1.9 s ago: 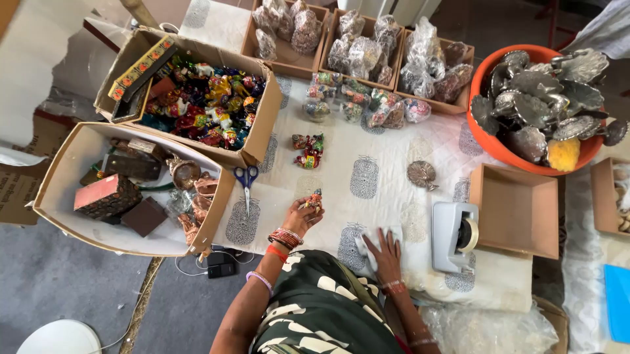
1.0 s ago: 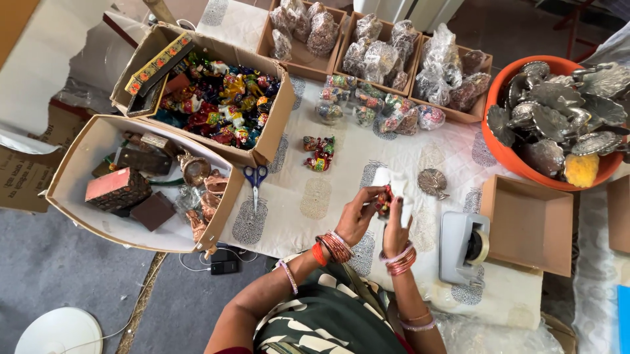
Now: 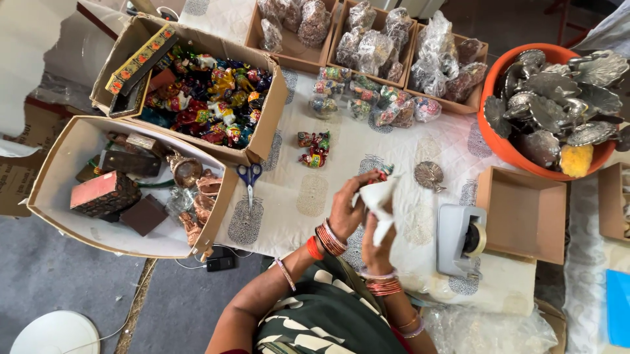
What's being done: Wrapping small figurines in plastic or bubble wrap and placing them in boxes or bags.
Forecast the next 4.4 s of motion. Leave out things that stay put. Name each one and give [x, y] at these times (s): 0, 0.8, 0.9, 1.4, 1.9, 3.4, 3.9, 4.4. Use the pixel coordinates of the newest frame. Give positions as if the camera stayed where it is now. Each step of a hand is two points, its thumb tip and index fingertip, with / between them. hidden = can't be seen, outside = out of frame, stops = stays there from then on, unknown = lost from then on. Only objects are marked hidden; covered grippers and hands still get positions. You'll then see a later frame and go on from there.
small painted figurine with teal hat: [380, 178] [375, 208] [376, 208] [371, 189] [367, 204] [376, 201] stops
white wiping cloth: [380, 203] [389, 205] [389, 204] [376, 205] [377, 204] [397, 210] [378, 224] [388, 220]
left hand: [366, 194]/[375, 173] [371, 215]/[371, 197] [372, 215]/[372, 196] [368, 212]/[366, 191] [366, 214]/[365, 193] [370, 218]/[369, 194] [372, 218]/[372, 197] [374, 221]/[374, 199]
right hand: [372, 215]/[378, 197] [389, 215]/[386, 205] [390, 213]/[383, 205] [374, 217]/[378, 201] [378, 216]/[382, 197] [407, 214]/[407, 201] [370, 234]/[378, 224] [388, 229]/[394, 213]

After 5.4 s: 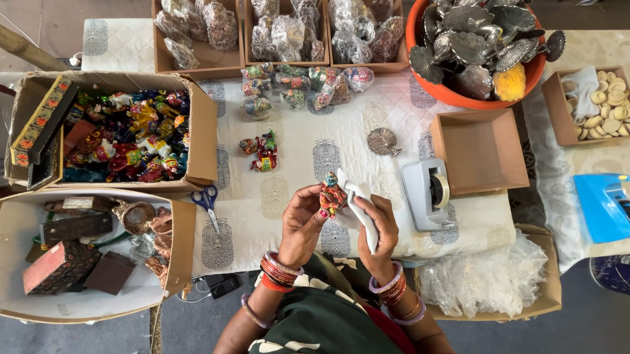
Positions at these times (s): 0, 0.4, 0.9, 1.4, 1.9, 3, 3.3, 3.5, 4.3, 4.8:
small painted figurine with teal hat: [332, 195] [331, 194] [324, 191] [337, 198] [324, 190] [322, 188] [314, 185] [320, 187] [308, 185] [314, 190]
white wiping cloth: [358, 204] [354, 209] [343, 210] [346, 192] [346, 204] [341, 194] [335, 204] [341, 197] [331, 201] [337, 198]
left hand: [327, 213]/[322, 188] [326, 215]/[322, 188] [321, 208]/[316, 183] [329, 216]/[327, 190] [325, 210]/[318, 179] [320, 206]/[316, 180] [317, 204]/[310, 178] [322, 204]/[317, 180] [312, 202]/[303, 181] [314, 204]/[307, 183]
right hand: [363, 214]/[359, 198] [356, 217]/[355, 199] [342, 217]/[341, 201] [351, 211]/[347, 185] [350, 208]/[347, 191] [344, 201]/[342, 179] [339, 214]/[334, 192] [341, 205]/[341, 183] [336, 220]/[327, 198] [337, 204]/[331, 192]

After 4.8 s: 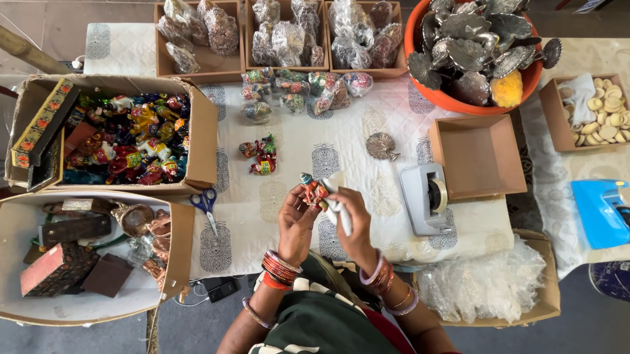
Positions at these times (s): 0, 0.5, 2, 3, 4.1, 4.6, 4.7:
small painted figurine with teal hat: [314, 192] [308, 191] [330, 206] [314, 196] [319, 193] [328, 195] [326, 195]
white wiping cloth: [337, 201] [331, 207] [339, 188] [333, 181] [333, 202] [342, 196] [342, 196]
left hand: [314, 206]/[307, 185] [312, 206]/[307, 183] [332, 218]/[326, 187] [316, 209]/[308, 179] [323, 209]/[310, 180] [333, 214]/[321, 185] [331, 213]/[319, 184]
right hand: [337, 206]/[331, 194] [332, 221]/[323, 202] [342, 203]/[337, 180] [339, 205]/[331, 182] [340, 225]/[331, 195] [347, 202]/[343, 188] [348, 207]/[341, 194]

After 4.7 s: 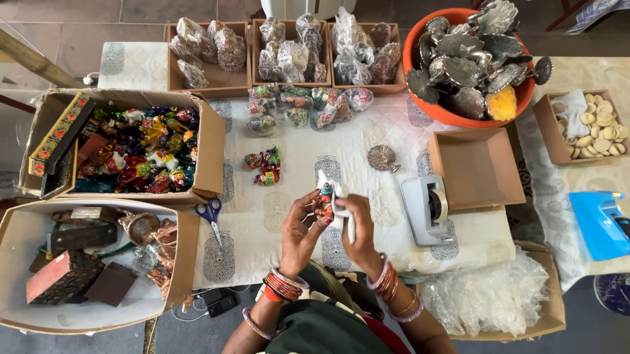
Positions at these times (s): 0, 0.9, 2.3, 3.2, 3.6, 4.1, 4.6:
small painted figurine with teal hat: [325, 203] [308, 195] [309, 195] stops
white wiping cloth: [341, 204] [323, 210] [326, 217] [334, 211] stops
left hand: [329, 220]/[318, 192] [312, 211]/[300, 186] [312, 211]/[305, 189] [316, 214]/[310, 193] [314, 214]/[307, 193] [315, 214]/[308, 193] [305, 209]/[308, 190]
right hand: [346, 214]/[339, 201] [330, 232]/[324, 202] [329, 229]/[323, 211] [336, 220]/[331, 205] stops

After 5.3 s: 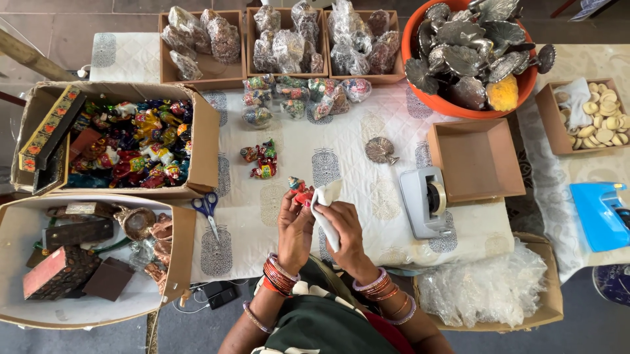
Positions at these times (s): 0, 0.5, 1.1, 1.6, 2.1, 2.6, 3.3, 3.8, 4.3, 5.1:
small painted figurine with teal hat: [302, 194] [310, 195] [305, 193] [301, 194] [301, 193] [300, 192] [307, 191] [310, 194] [310, 190] [315, 192]
right hand: [327, 223]/[319, 205] [337, 207]/[332, 194] [329, 218]/[322, 204] [322, 221]/[321, 198] [321, 219]/[321, 200] [324, 224]/[320, 200] [331, 223]/[332, 199] [326, 233]/[328, 203] [337, 226]/[329, 196] [338, 218]/[333, 196]

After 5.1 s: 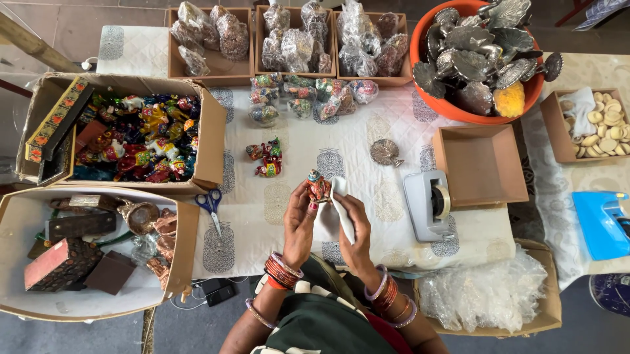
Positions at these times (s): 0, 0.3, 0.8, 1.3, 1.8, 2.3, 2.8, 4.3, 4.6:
small painted figurine with teal hat: [319, 189] [333, 198] [307, 189] [304, 216] [299, 223] stops
white wiping cloth: [340, 205] [343, 198] [331, 213] [351, 211] stops
left hand: [317, 204]/[310, 179] [330, 214]/[328, 189] [305, 200]/[303, 183] [300, 221]/[303, 211] [294, 227]/[296, 219] [293, 228]/[293, 219] stops
right hand: [341, 215]/[337, 194] [345, 216]/[343, 184] [335, 227]/[331, 198] [411, 221]/[419, 211] [453, 233]/[452, 223] [450, 229]/[448, 231] [454, 239]/[453, 238] [447, 244]/[445, 243] [443, 245]/[443, 243]

